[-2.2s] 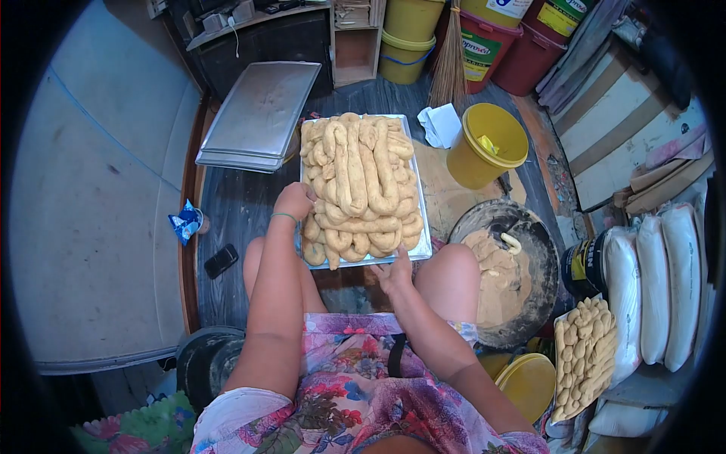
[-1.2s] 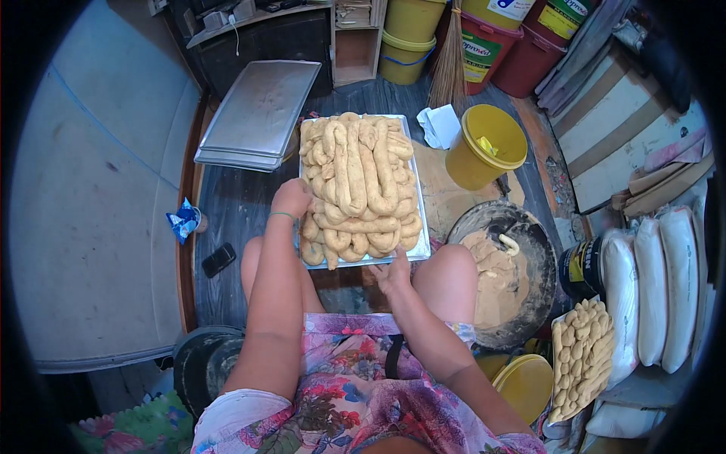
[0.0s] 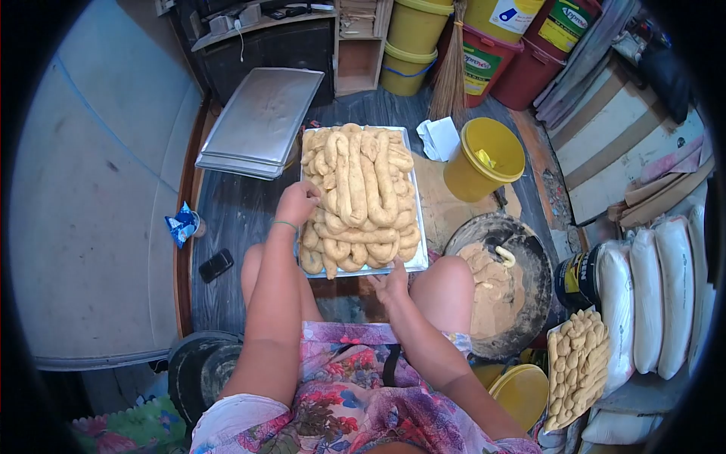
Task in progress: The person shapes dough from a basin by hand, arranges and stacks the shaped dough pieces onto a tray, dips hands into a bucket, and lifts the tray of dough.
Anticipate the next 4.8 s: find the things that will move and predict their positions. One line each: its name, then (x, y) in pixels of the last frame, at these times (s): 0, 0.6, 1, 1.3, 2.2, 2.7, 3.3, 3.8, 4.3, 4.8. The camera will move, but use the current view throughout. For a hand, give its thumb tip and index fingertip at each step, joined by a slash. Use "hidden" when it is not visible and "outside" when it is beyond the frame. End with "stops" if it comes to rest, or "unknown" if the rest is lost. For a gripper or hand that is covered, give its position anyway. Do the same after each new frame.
left hand: (317, 201)/(314, 195) (317, 192)/(314, 190) (313, 183)/(313, 187) (313, 179)/(310, 186) (344, 186)/(343, 181) (339, 180)/(336, 179) (322, 170)/(323, 176) (315, 171)/(298, 167) (291, 182)/(303, 194) (296, 201)/(303, 208)
right hand: (396, 253)/(385, 250) (395, 253)/(385, 250) (394, 253)/(386, 250) (395, 254)/(386, 251) (394, 254)/(385, 251) (396, 254)/(385, 251) (395, 256)/(385, 253) (395, 255)/(385, 252) (401, 253)/(387, 250) (411, 252)/(390, 251)

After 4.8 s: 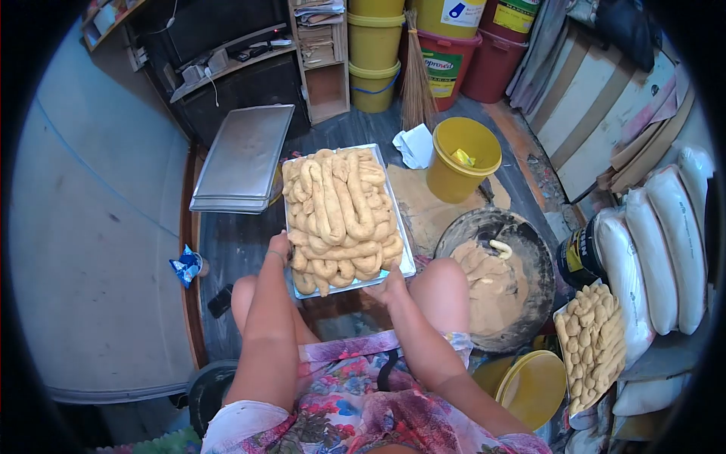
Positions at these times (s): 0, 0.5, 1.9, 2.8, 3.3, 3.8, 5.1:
left hand: (284, 230)/(292, 235) (292, 245)/(289, 248) (269, 207)/(270, 209) (255, 201)/(265, 198) (245, 211)/(248, 222) (253, 201)/(255, 216) (261, 199)/(258, 216)
right hand: (395, 260)/(376, 262) (394, 258)/(381, 259) (417, 224)/(414, 234) (421, 223)/(419, 239) (421, 203)/(409, 209) (409, 218)/(409, 218) (413, 220)/(411, 228)

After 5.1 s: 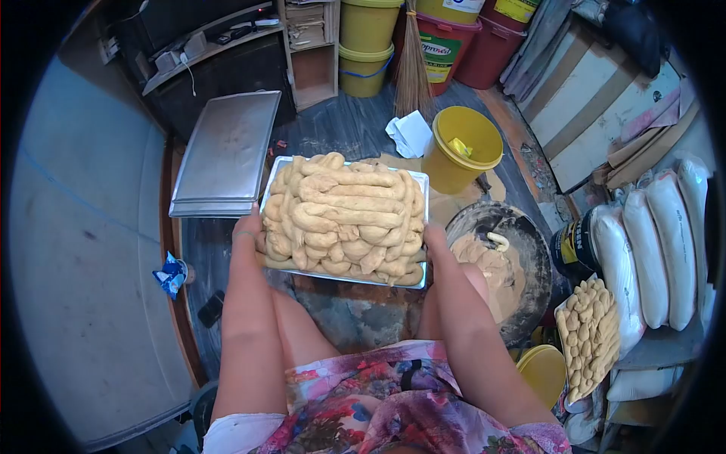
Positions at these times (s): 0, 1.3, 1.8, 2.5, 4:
metal tray piled with long dough ropes: (345, 221) (350, 221) (347, 222) (348, 216) (373, 212)
left hand: (254, 202)/(250, 220) (255, 191)/(257, 210) (253, 201)/(262, 214) (254, 205)/(259, 211) (311, 153)/(317, 166)
right hand: (423, 220)/(420, 227) (422, 203)/(415, 209) (422, 199)/(411, 208) (427, 189)/(416, 198) (483, 258)/(478, 251)

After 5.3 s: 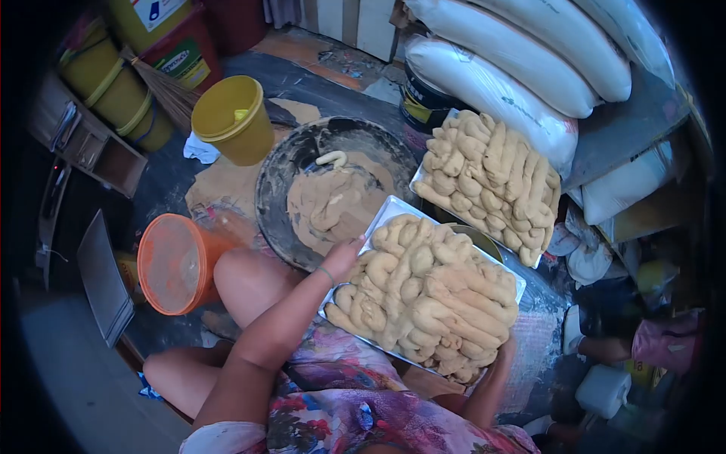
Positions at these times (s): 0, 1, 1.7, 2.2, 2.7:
metal tray piled with long dough ropes: (424, 292) (438, 282) (435, 282) (432, 283) (430, 287)
left hand: (361, 237)/(363, 250) (380, 248)/(381, 243) (363, 274)/(365, 298) (365, 266)/(349, 295) (371, 268)/(349, 291)
right hand: (506, 323)/(500, 316) (519, 306)/(512, 301) (513, 299)/(506, 295) (512, 293)/(504, 289) (517, 285)/(510, 282)

